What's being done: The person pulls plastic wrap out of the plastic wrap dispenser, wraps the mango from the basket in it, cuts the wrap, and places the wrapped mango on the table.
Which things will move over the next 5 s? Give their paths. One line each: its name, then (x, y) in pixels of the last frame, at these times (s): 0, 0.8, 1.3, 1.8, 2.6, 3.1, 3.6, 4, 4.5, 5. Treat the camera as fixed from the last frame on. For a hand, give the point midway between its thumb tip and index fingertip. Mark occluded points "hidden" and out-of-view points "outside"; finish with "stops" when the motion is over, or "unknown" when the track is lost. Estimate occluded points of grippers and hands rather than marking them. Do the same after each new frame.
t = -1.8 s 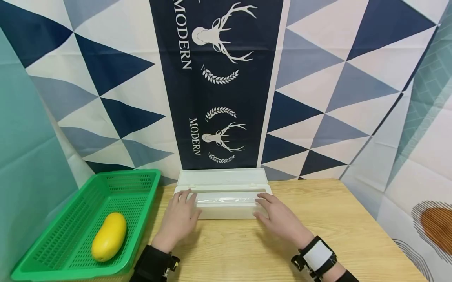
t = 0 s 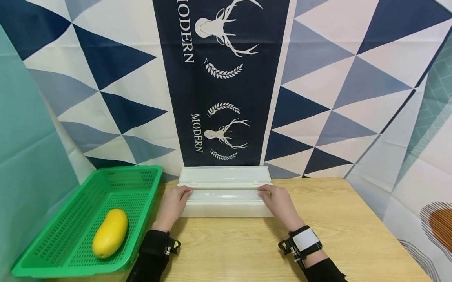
left hand: (200, 191) (200, 191) (199, 191) (198, 191) (197, 191) (196, 191) (195, 189) (194, 187) stops

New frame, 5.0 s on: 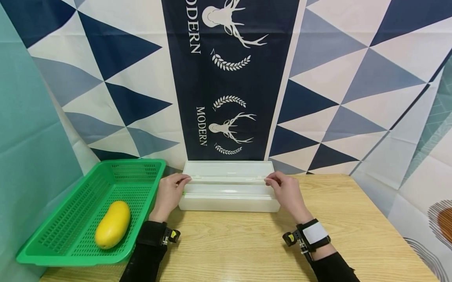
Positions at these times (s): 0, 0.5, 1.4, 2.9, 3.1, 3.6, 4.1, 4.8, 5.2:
left hand: (197, 178) (196, 176) (194, 171) (191, 168) (190, 168) (189, 166) (186, 164) (184, 164) (182, 164)
right hand: (275, 180) (276, 178) (279, 173) (282, 171) (282, 171) (284, 170) (286, 170) (290, 170) (291, 170)

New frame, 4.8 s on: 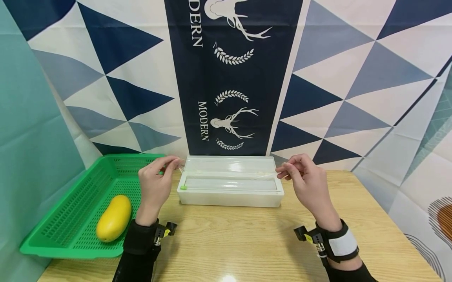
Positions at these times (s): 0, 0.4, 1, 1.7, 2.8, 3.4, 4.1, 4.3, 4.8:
left hand: (186, 160) (184, 160) (185, 160) (183, 160) (180, 160) (179, 161) (177, 167) (177, 167) (175, 170)
right hand: (292, 166) (294, 166) (295, 165) (298, 166) (303, 169) (306, 168) (306, 171) (309, 172) (313, 172)

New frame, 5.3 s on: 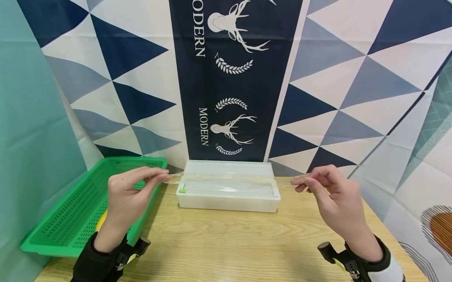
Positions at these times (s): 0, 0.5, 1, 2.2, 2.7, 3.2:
clear plastic wrap: (230, 183) (230, 188) (231, 193) (230, 208) (230, 217) (232, 233)
left hand: (169, 179) (172, 184) (169, 190) (166, 220) (165, 235) (170, 262)
right hand: (312, 179) (316, 185) (322, 191) (325, 216) (324, 221) (316, 241)

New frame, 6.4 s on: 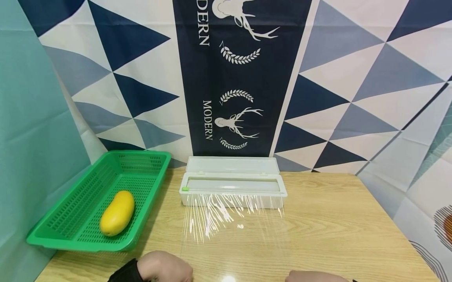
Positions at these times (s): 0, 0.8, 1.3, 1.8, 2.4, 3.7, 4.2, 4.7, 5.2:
yellow mango: (118, 213) (118, 213) (118, 213) (118, 213) (118, 213) (118, 213) (119, 212) (119, 207) (125, 187)

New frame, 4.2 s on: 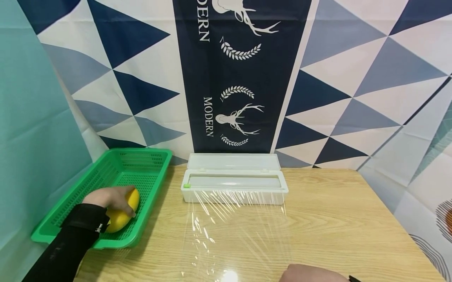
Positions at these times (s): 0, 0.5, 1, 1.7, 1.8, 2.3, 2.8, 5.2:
yellow mango: (121, 210) (122, 204) (127, 184) (179, 198) (188, 205) (221, 242) (238, 270) (247, 280)
left hand: (141, 200) (142, 196) (145, 181) (193, 201) (201, 209) (233, 251) outside outside

